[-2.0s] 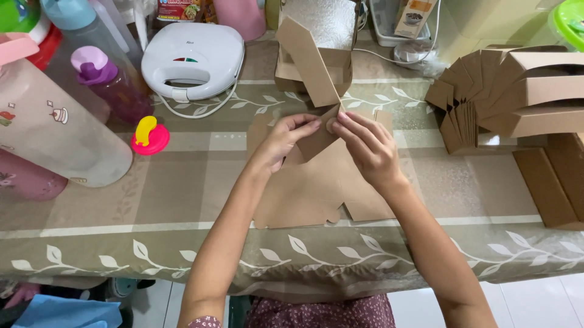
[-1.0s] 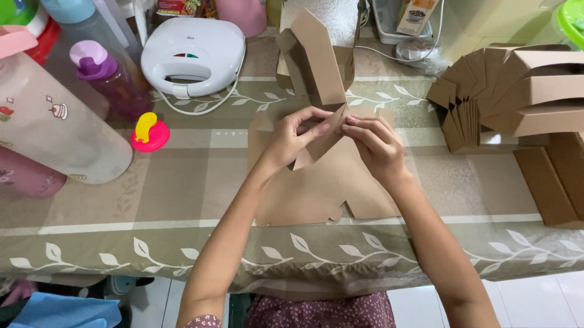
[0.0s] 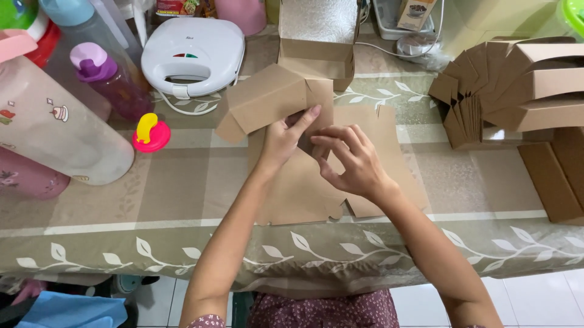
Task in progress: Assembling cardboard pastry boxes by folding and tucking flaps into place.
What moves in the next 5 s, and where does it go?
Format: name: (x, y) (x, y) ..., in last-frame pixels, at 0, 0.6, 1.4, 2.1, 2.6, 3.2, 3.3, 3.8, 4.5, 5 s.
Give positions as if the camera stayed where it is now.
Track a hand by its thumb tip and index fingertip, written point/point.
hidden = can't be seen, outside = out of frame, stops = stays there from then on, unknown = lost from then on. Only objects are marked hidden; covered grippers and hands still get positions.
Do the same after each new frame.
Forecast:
brown cardboard pastry box: (287, 105) (291, 110) (299, 101) (295, 101) (297, 105) (324, 95) (337, 91) (342, 102) (308, 112) (309, 117)
left hand: (317, 110)/(317, 102) (325, 111)/(323, 104) (330, 111)/(329, 109) (324, 107)/(323, 106) (329, 117)/(328, 129) (327, 116)/(329, 89) (327, 119)/(334, 94) (339, 148)/(336, 145) (339, 133)/(338, 129) (338, 128)/(334, 125)
right hand: (320, 155)/(312, 137) (341, 129)/(349, 126) (345, 128)/(351, 123) (344, 133)/(340, 131) (340, 134)/(336, 133) (357, 118)/(380, 89) (377, 106)/(405, 82) (430, 88)/(420, 84) (344, 122)/(350, 127) (353, 119)/(365, 121)

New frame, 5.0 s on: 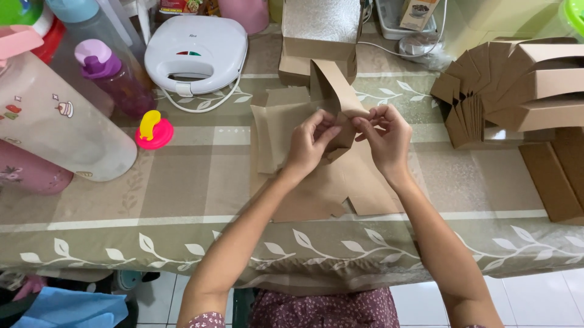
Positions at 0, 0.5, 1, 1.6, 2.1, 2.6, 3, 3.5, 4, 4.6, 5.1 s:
brown cardboard pastry box: (312, 117) (310, 115) (312, 111) (320, 114) (318, 108) (316, 106) (313, 101) (309, 100) (308, 103) (329, 109) (352, 102)
left hand: (341, 127)/(337, 125) (341, 128)/(336, 125) (340, 129)/(336, 115) (344, 133)/(341, 123) (339, 128)/(334, 126) (334, 120)/(327, 121) (331, 120)/(326, 121) (332, 127)/(326, 129) (338, 128)/(327, 134) (344, 133)/(336, 126) (334, 138)/(327, 123)
right hand: (356, 118)/(368, 121) (356, 121)/(365, 120) (347, 127)/(356, 130) (352, 120)/(356, 119) (354, 120)/(371, 104) (331, 140)/(346, 135) (337, 131)/(351, 132) (340, 132)/(351, 131) (342, 130)/(349, 129) (365, 137)/(356, 95) (378, 124)/(411, 71)

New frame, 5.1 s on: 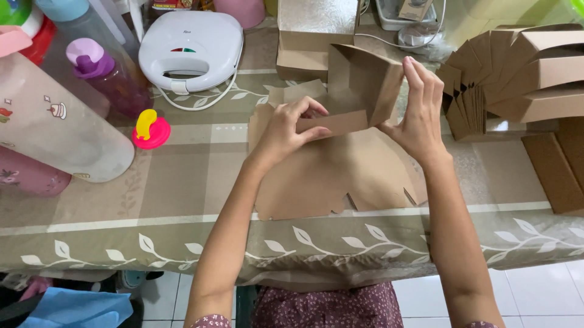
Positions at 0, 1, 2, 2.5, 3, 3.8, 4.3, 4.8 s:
brown cardboard pastry box: (349, 96) (359, 90) (362, 91) (360, 91) (361, 93) (348, 103) stops
left hand: (331, 133)/(323, 118) (333, 119)/(321, 113) (331, 129)/(338, 125) (332, 129)/(339, 125) (334, 133)/(341, 128) (336, 159)/(328, 147) (323, 172)/(318, 158) (321, 165)/(318, 160)
right hand: (375, 117)/(408, 61) (352, 126)/(349, 128) (343, 139)/(338, 136) (348, 135)/(343, 135) (349, 134)/(341, 138) (338, 147)/(334, 141) (325, 152)/(321, 157) (328, 153)/(329, 157)

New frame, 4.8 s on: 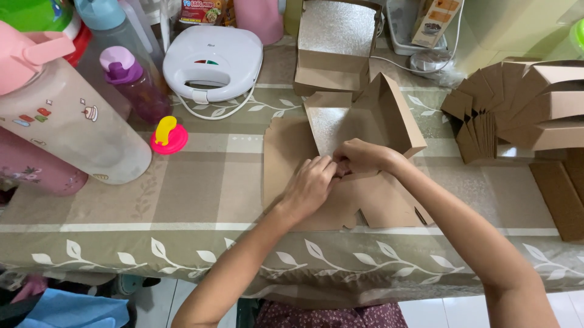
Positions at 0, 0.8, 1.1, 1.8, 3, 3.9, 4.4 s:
brown cardboard pastry box: (361, 122) (339, 123) stops
left hand: (335, 180)/(332, 174) (347, 175)/(346, 167) (333, 184)/(337, 172) (349, 177)/(337, 184) (343, 182)/(336, 186) (334, 186)/(342, 178) (348, 183)/(336, 188)
right hand: (342, 168)/(343, 172) (368, 169)/(363, 171) (369, 174)/(361, 166) (358, 171)/(353, 169) (353, 178)/(349, 176) (348, 178)/(342, 181) (347, 179)/(342, 179)

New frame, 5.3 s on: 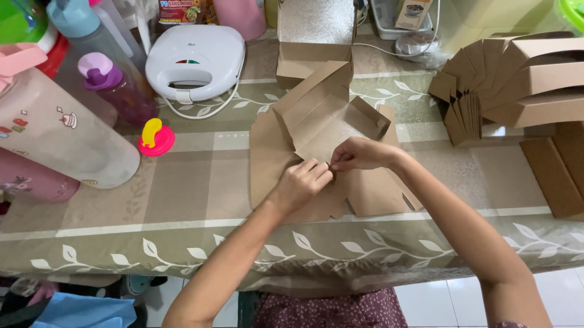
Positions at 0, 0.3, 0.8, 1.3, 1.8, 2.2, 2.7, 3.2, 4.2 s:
brown cardboard pastry box: (328, 117) (327, 120) (328, 119) (321, 116) (313, 127) (338, 133) (338, 140) (349, 129) (337, 85)
left hand: (327, 171)/(322, 180) (333, 188)/(336, 175) (341, 190)/(332, 179) (341, 169)/(337, 162) (368, 127)/(360, 109) (302, 136)/(282, 95) (300, 124)/(295, 112) (308, 115)/(303, 106) (299, 78)/(297, 84)
right hand: (334, 171)/(333, 170) (336, 170)/(334, 174) (338, 171)/(336, 176) (345, 138)/(345, 111) (357, 142)/(357, 134) (379, 116)/(373, 112) (378, 120)/(372, 117) (390, 108)/(384, 113) (336, 157)/(335, 133)

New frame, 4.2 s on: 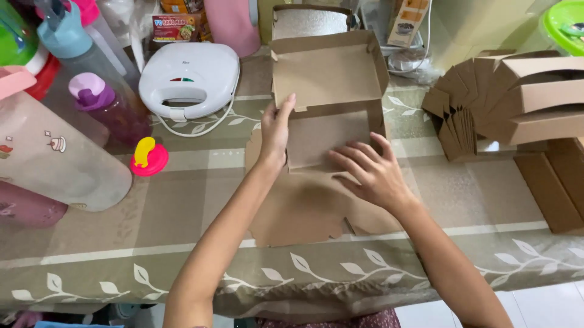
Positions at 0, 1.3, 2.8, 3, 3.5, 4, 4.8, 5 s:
brown cardboard pastry box: (330, 105) (342, 81) (314, 103) (315, 104) (312, 104) (312, 102) (312, 109) (314, 110)
cardboard pastry box with shiny lining: (312, 22) (284, 93) hidden hidden hidden hidden hidden hidden
left hand: (293, 98)/(290, 103) (285, 160)/(286, 157) (288, 158)/(284, 157) (288, 157)/(283, 157) (289, 159)/(285, 158) (292, 159)/(286, 155) (296, 163)/(298, 146) (295, 163)/(295, 150)
right hand: (332, 177)/(329, 152) (340, 148)/(321, 144) (356, 120)/(357, 115) (361, 123)/(358, 118) (362, 121)/(356, 114) (355, 115)/(359, 117) (356, 121)/(362, 114) (360, 122)/(359, 118)

